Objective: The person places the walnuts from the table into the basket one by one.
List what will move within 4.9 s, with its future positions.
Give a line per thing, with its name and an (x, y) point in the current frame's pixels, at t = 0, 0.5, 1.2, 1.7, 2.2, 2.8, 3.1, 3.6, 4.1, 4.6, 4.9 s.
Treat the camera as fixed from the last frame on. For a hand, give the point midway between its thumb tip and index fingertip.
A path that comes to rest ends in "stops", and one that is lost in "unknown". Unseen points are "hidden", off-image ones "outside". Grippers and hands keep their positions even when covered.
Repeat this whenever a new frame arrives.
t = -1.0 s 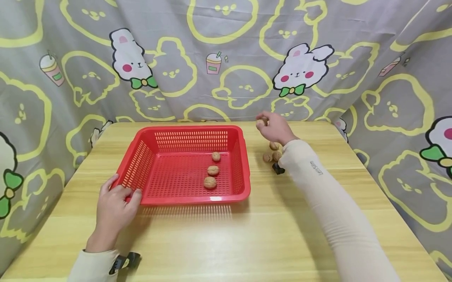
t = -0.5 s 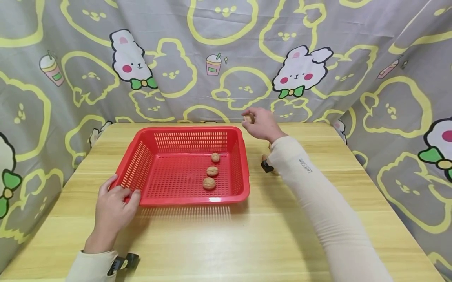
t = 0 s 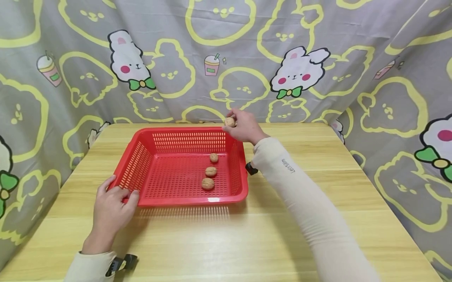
light brown walnut: (230, 122) (218, 129) (212, 146) (207, 152) (180, 188) stops
right hand: (225, 123) (212, 131) (202, 149) (199, 155) (199, 154) (205, 141) (218, 134) (245, 132) (264, 135) (274, 141) (277, 143)

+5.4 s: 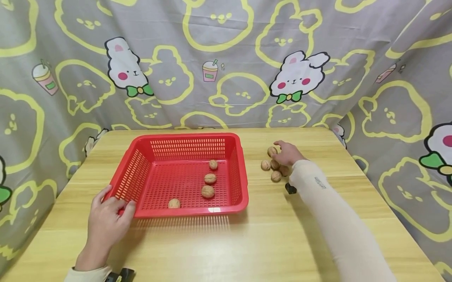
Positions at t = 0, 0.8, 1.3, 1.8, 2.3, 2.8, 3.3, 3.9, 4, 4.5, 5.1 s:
light brown walnut: (272, 152) (273, 152) (273, 153) (273, 148) (269, 139) (261, 133) (247, 128) (223, 125) (218, 126) (201, 141) (200, 158)
right hand: (274, 149) (273, 153) (273, 151) (273, 146) (267, 139) (259, 134) (245, 127) (219, 125) (213, 126) (195, 141) (194, 159)

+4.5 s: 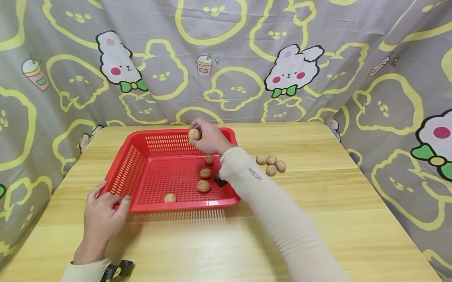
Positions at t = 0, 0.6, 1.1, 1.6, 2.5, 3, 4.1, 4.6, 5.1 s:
light brown walnut: (194, 135) (193, 152) (179, 186) stops
light brown walnut: (281, 166) (281, 166) (281, 166) (281, 166) (281, 166) (279, 165) (281, 152) (273, 141) (265, 131)
right hand: (189, 136) (189, 154) (189, 153) (200, 138) (270, 144) (280, 161) (280, 154) (271, 141) (262, 129)

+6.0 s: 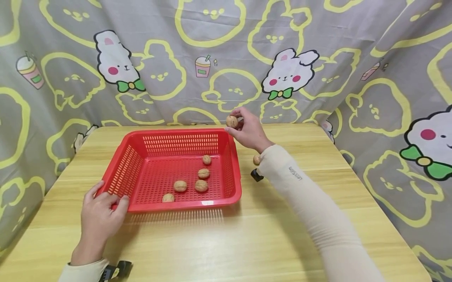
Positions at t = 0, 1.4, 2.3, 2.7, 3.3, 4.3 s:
light brown walnut: (232, 122) (197, 147) (193, 178) stops
right hand: (228, 121) (192, 149) (200, 137) (214, 128) (251, 138) (267, 157)

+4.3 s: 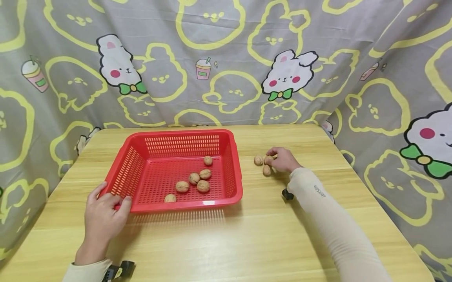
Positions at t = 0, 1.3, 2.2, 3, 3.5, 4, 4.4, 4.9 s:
light brown walnut: (268, 161) (268, 148) (250, 136) (230, 131) (214, 133) (202, 141) (198, 150) (147, 176)
right hand: (268, 158) (266, 147) (247, 135) (224, 130) (208, 133) (197, 141) stops

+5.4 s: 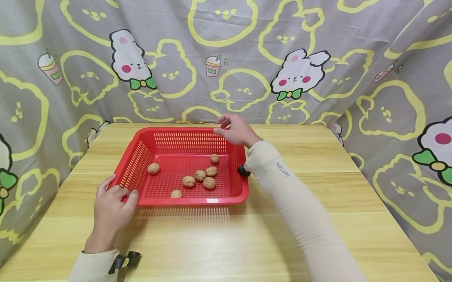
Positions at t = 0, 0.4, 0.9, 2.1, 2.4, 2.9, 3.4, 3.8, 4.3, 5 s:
light brown walnut: (274, 169) (274, 169) (274, 169) (274, 170) (275, 165) (275, 153) (266, 140) (257, 132) (239, 128) (212, 135)
right hand: (216, 128) (239, 129) (261, 140) (273, 172) (273, 167) (275, 154) (265, 142) (254, 133) (235, 130) (211, 134)

